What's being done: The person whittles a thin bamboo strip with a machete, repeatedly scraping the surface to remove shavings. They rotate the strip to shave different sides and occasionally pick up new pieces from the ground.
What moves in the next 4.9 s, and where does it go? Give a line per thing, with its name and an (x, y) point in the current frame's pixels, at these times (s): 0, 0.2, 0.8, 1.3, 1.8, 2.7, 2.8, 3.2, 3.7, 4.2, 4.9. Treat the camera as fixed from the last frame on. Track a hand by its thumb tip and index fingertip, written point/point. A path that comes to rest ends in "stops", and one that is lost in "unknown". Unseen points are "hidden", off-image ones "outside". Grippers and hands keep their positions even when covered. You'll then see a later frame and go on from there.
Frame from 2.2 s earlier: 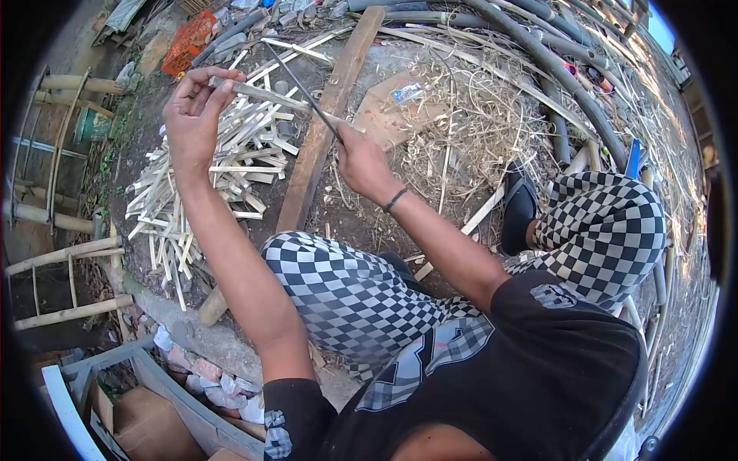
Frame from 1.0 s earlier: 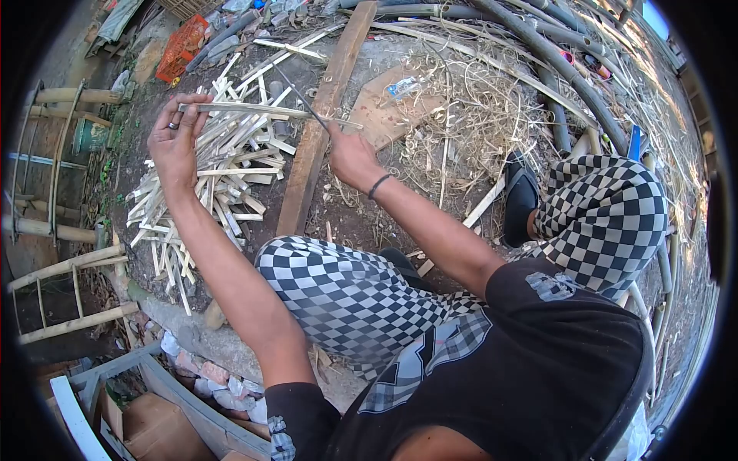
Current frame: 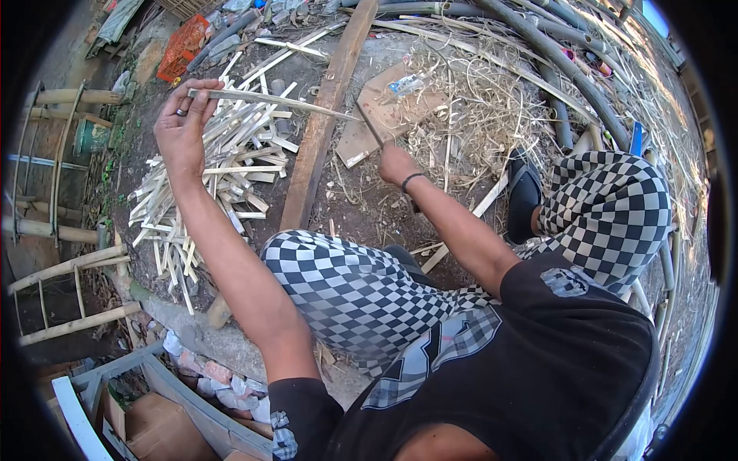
machete with dark blade: (376, 137) (368, 134) (311, 105) (299, 109) (338, 115) (370, 132) (377, 133) (325, 111) (352, 125) (355, 124) (361, 123)
thin bamboo strip: (283, 101) (277, 100) (290, 100) (295, 104) (295, 104) (289, 99) (288, 100) (293, 105) (290, 116) (293, 107) (289, 104)
left hand: (203, 84)/(203, 74) (207, 82)/(207, 72) (229, 66)/(215, 69) (222, 76)/(204, 84) (223, 72)/(204, 80) (220, 71)/(203, 80) (218, 67)/(201, 75) (216, 70)/(202, 76) (206, 87)/(194, 88) (212, 75)/(200, 79) (209, 74)/(195, 79)
right hand: (387, 156)/(388, 145) (386, 164)/(385, 151) (341, 141)/(343, 130) (342, 152)/(337, 135) (360, 149)/(360, 137) (384, 159)/(386, 146) (387, 161)/(391, 148) (356, 147)/(356, 137) (371, 157)/(369, 144) (380, 158)/(380, 145) (377, 149)/(377, 139)

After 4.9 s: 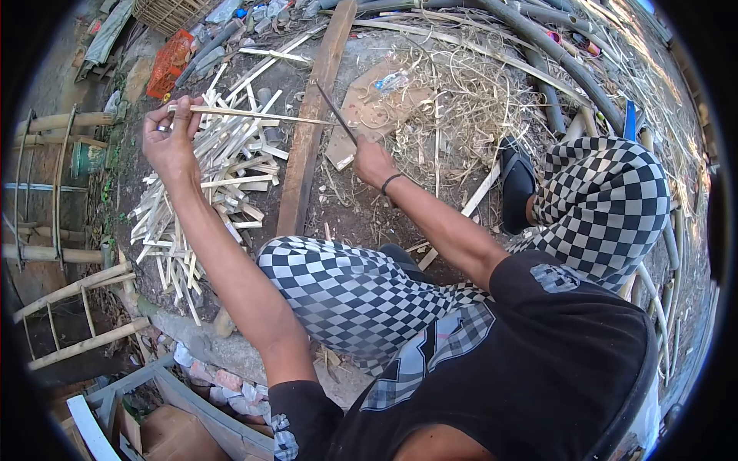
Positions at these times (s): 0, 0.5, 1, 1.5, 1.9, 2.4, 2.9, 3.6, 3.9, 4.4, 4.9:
machete with dark blade: (345, 126) (368, 138) (286, 100) (267, 100) (287, 104) (289, 111) (305, 110) (352, 126) (367, 135) (291, 96) (291, 109)
left hand: (187, 96)/(174, 102) (189, 95)/(170, 93) (206, 78)/(202, 75) (214, 83)/(211, 83) (208, 89)/(208, 88) (197, 98)/(198, 97) (193, 105)/(193, 103) (188, 107)/(188, 104) (193, 100)/(190, 98) (220, 72)/(210, 78) (206, 72)/(215, 83)
right hand: (363, 150)/(363, 140) (383, 159)/(382, 147) (314, 128)/(315, 120) (297, 136)/(299, 128) (314, 131)/(314, 121) (315, 145)/(314, 132) (329, 137)/(325, 123) (365, 147)/(366, 139) (384, 160)/(383, 150) (325, 133)/(324, 118) (321, 142)/(322, 134)

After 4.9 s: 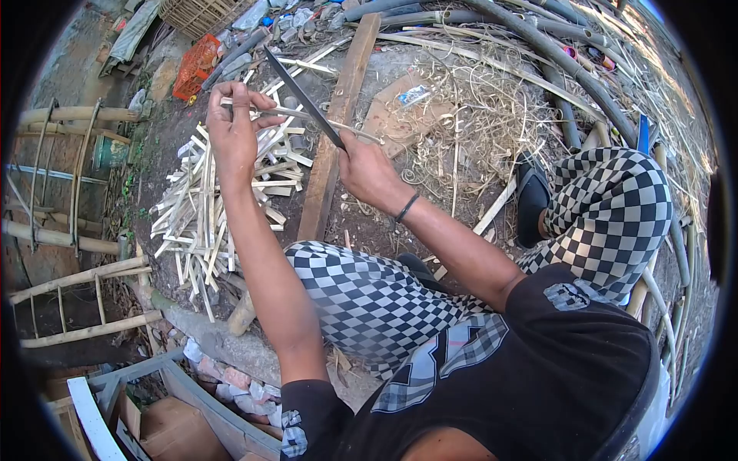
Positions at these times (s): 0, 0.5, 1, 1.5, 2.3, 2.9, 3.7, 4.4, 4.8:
machete with dark blade: (319, 119) (310, 125) (312, 120) (313, 129) (324, 127) (374, 136) (381, 97) hidden hidden
thin bamboo strip: (306, 116) (302, 125) (303, 121) (298, 128) (296, 122) (295, 123) (311, 80) (326, 52) (314, 12)
left hand: (242, 79)/(250, 90) (210, 94)/(233, 114) (213, 89)/(235, 98) (199, 113)/(216, 116) (201, 101)/(225, 106) (199, 104)/(221, 107) (169, 152)/(176, 160) (212, 78)/(190, 104) (301, 3)/outside
right hand: (347, 151)/(348, 143) (339, 157)/(338, 147) (342, 166)/(340, 147) (340, 158)/(333, 142) (356, 162)/(352, 150) (390, 156)/(387, 144) (373, 120)/(384, 122) outside outside

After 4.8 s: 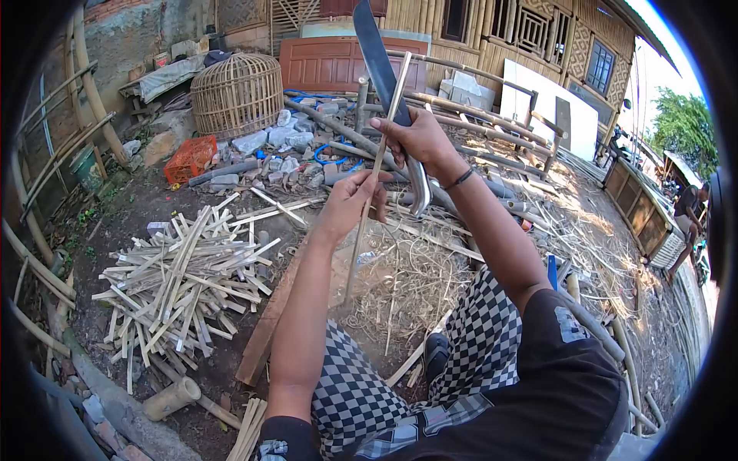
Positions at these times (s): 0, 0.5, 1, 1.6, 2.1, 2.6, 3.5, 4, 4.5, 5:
machete with dark blade: (389, 92) (433, 122) (437, 132) (361, 203) (369, 158) (356, 182) (364, 154) (357, 173) (373, 167) (370, 163)
thin bamboo strip: (375, 179) (353, 163) (388, 194) (394, 220) (392, 228) (381, 235) (377, 237) (377, 237) (382, 226) (397, 235)
left hand: (373, 172)/(390, 175) (347, 163)/(353, 172) (384, 159)/(392, 164) (390, 191)/(398, 212) (384, 196)/(396, 215) (374, 201)/(386, 220) (373, 201)/(383, 221) (375, 204)/(384, 224) (378, 192)/(386, 208) (388, 192)/(396, 210)
right hand: (375, 119)/(390, 129) (423, 144)/(418, 147) (425, 156)/(420, 164) (392, 192)/(393, 190) (393, 181)/(395, 179) (384, 189)/(386, 186) (388, 173)/(389, 173) (391, 176)/(393, 174) (393, 184)/(398, 186) (388, 179)/(389, 179)

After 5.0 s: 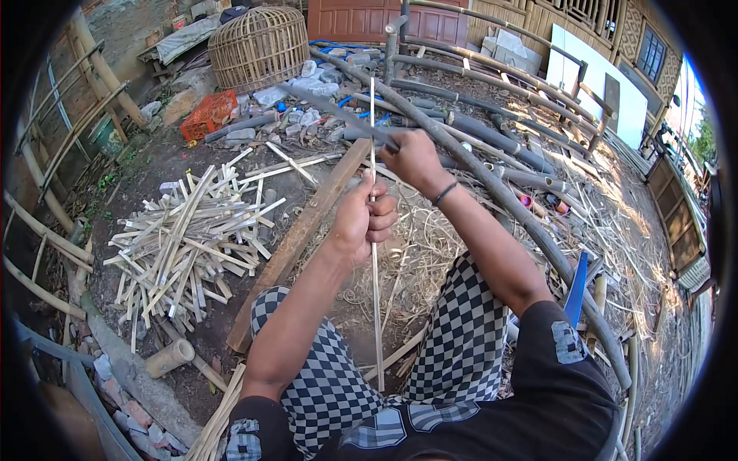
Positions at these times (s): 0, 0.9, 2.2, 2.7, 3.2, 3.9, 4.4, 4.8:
machete with dark blade: (360, 124) (404, 120) (440, 116) (418, 100) (433, 104) (415, 109) (415, 107) (357, 130)
thin bamboo strip: (374, 225) (352, 203) (381, 204) (379, 200) (337, 173) (333, 178) (327, 172) (337, 168)
left hand: (367, 165)/(374, 191) (353, 165)/(365, 180) (382, 188)/(394, 196) (378, 176)/(383, 182) (338, 164)/(346, 172) (333, 168)/(341, 176) (329, 164)/(338, 171) (342, 163)/(342, 168)
right hand: (382, 145)/(385, 144) (380, 132)/(387, 153) (405, 123)/(401, 134) (406, 113)/(404, 133) (423, 104)/(414, 120) (410, 110)/(412, 125) (408, 111)/(410, 125) (374, 135)/(375, 145)

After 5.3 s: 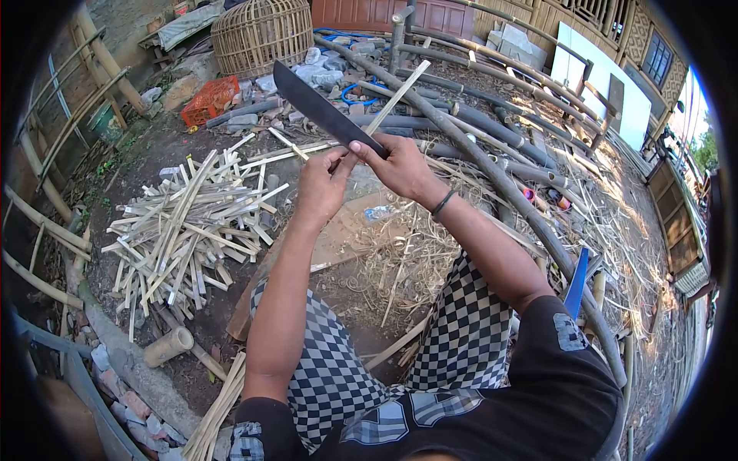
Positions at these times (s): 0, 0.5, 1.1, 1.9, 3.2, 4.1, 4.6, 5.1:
machete with dark blade: (344, 129) (376, 92) (373, 111) (369, 114) (375, 115) (388, 133) (386, 124) (414, 94)
thin bamboo strip: (349, 156) (314, 134) (346, 204) (365, 217) (362, 227) (362, 225) (361, 223) (369, 231)
left hand: (354, 150)/(351, 153) (320, 128)/(315, 138) (350, 141)/(358, 157) (373, 158)/(379, 176) (378, 173)/(378, 186) (383, 179)/(376, 185) (380, 174)/(371, 181) (388, 184)/(380, 192)
right hand: (355, 141)/(369, 151) (388, 114)/(397, 127) (398, 129)/(407, 133) (394, 139)/(395, 139) (396, 139)/(398, 140) (403, 142)/(406, 140) (402, 134)/(407, 136) (420, 125)/(425, 126)

